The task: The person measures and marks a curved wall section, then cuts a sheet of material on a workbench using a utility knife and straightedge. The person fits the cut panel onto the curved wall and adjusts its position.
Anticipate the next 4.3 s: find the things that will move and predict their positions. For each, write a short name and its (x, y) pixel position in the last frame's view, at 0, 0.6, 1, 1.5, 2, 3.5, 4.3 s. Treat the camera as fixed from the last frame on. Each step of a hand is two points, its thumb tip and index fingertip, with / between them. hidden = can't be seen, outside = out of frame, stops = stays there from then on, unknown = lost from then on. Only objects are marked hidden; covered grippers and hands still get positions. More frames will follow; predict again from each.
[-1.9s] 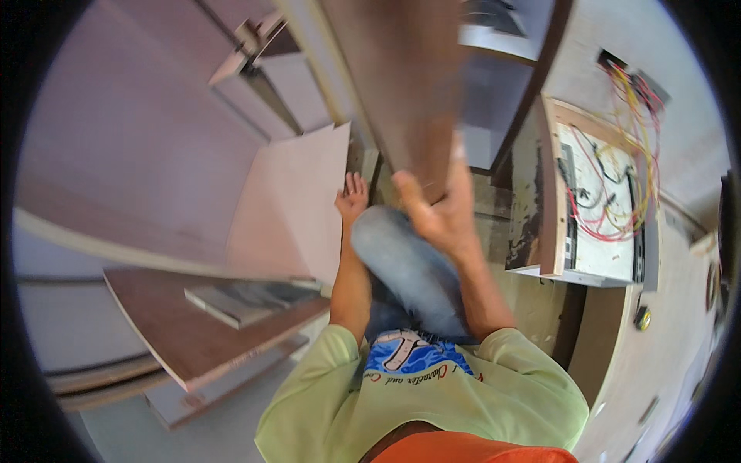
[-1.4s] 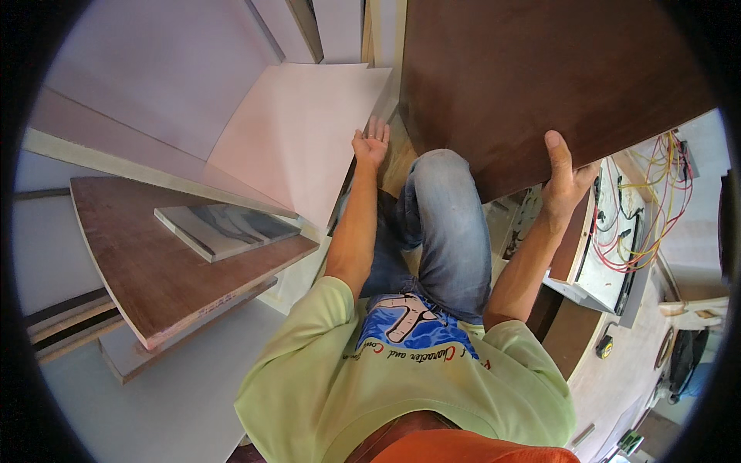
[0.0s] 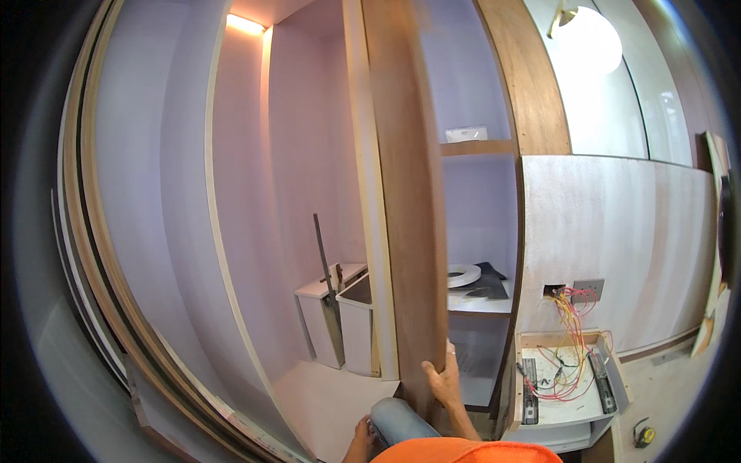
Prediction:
brown wooden cabinet door: (411, 185) (383, 186) (387, 211) (406, 267) (430, 325) (443, 339) (456, 337)
left hand: (368, 415)/(372, 415) (372, 365)/(374, 362) (380, 373)/(383, 370) (384, 378)/(387, 377) (370, 375)/(377, 374) (371, 449)/(375, 449) (370, 450)/(375, 450)
right hand: (425, 364)/(440, 334) (407, 365)/(419, 339) (409, 366)/(422, 338) (413, 366)/(426, 337) (422, 361)/(450, 336) (452, 355)/(478, 325) (488, 331)/(506, 312)

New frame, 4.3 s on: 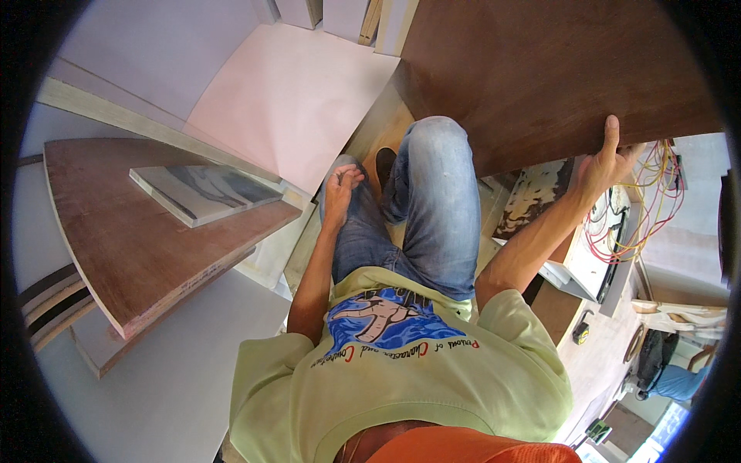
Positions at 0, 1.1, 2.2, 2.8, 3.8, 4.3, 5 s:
brown wooden cabinet door: (550, 67) (542, 56) (516, 105) (518, 96) (521, 88) stops
left hand: (349, 170)/(355, 167) (341, 172)/(345, 169) (340, 172)/(345, 169) (342, 172)/(346, 168) (345, 172)/(348, 171) (362, 158)/(365, 157) (397, 92)/(400, 97)
right hand: (611, 116)/(637, 114) (629, 116)/(642, 125) (614, 117)/(630, 121) (611, 115)/(628, 116) (585, 102)/(605, 102) (470, 101)/(472, 81) (461, 118)/(459, 111)

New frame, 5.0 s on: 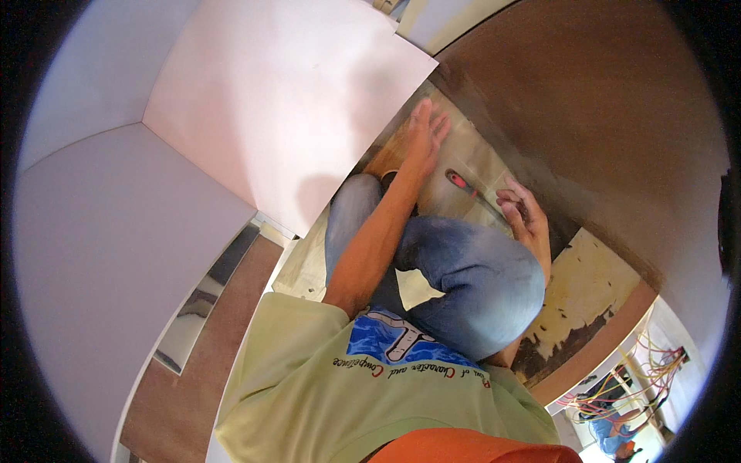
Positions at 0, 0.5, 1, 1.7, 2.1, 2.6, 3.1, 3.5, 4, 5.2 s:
left hand: (425, 101)/(428, 99) (429, 74)/(436, 80) (428, 77)/(435, 80) (425, 75)/(433, 77) (425, 75)/(432, 76) (418, 76)/(430, 76) (401, 83)/(411, 77) (385, 97)/(387, 93) (402, 112)/(414, 115) (380, 90)/(403, 78)
right hand: (505, 204)/(507, 181) (484, 203)/(483, 178) (470, 201)/(468, 168) (451, 133)/(448, 115) (452, 126)/(447, 112) (449, 125)/(447, 112) (440, 123)/(440, 113) (425, 130)/(427, 122) (387, 72)/(396, 79) (572, 352)/(581, 341)

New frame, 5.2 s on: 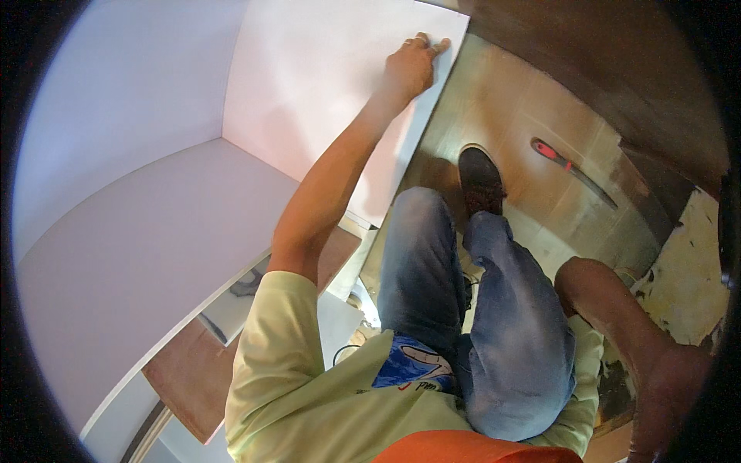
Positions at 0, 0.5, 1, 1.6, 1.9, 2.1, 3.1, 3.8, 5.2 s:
white laminate sheet: (330, 87) (330, 87) (330, 87) (330, 87) (330, 87) (330, 87) (330, 87) (330, 87) (311, 77)
yellow pencil: hidden (519, 74) (478, 55) (477, 58) (476, 50) (473, 61) (490, 63) (502, 69) (457, 18)
left hand: (426, 61)/(446, 42) (424, 62)/(446, 41) (417, 63)/(447, 40) (425, 58)/(443, 43) (424, 58)/(442, 45) (426, 58)/(445, 43) (427, 59)/(443, 42) (446, 74)/(445, 30) (399, 47)/(399, 5)
right hand: (650, 416)/(666, 405) (512, 70)/(504, 66) (472, 46)/(458, 48) (465, 54)/(459, 55) (465, 46)/(458, 49) (461, 55)/(454, 58) (484, 58)/(477, 58) (494, 65)/(489, 63) (446, 19)/(435, 3)

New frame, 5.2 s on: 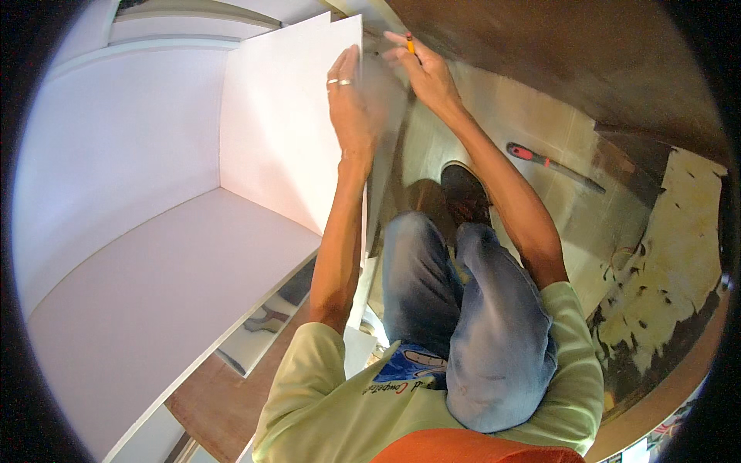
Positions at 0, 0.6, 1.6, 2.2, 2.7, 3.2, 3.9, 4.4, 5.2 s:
white laminate sheet: (292, 125) (259, 149) (255, 136) (286, 128) (282, 131) (311, 126) stops
yellow pencil: (411, 47) (404, 73) (407, 81) (402, 56) (406, 47) (435, 54) (454, 43) (432, 73) (461, 79)
left hand: (362, 88)/(354, 49) (247, 98)/(225, 67) (292, 87)/(279, 50) (350, 84)/(342, 49) (353, 83)/(339, 53) (409, 95)/(406, 69) (419, 95)/(412, 72) (405, 89)/(409, 72) (406, 82)/(405, 63)
right hand: (400, 51)/(389, 37) (391, 74)/(377, 64) (400, 85)/(385, 76) (391, 64)/(377, 57) (395, 55)/(380, 48) (426, 60)/(420, 59) (443, 46)/(447, 44) (416, 78)/(427, 88) (469, 76)/(457, 77)

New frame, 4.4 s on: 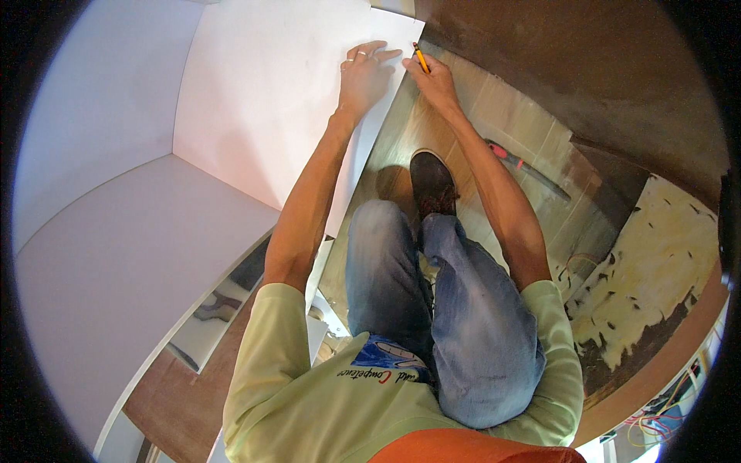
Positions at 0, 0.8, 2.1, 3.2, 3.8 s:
yellow pencil: (421, 59) (445, 70) (425, 72) (429, 64) (440, 78)
left hand: (390, 70)/(398, 54) (392, 63)/(396, 43) (394, 62)/(396, 39) (386, 74)/(397, 43) (395, 85)/(395, 45)
right hand: (405, 61)/(412, 73) (455, 68)/(442, 68) (428, 65)/(417, 71) (428, 62)/(418, 68) (441, 61)/(431, 64)

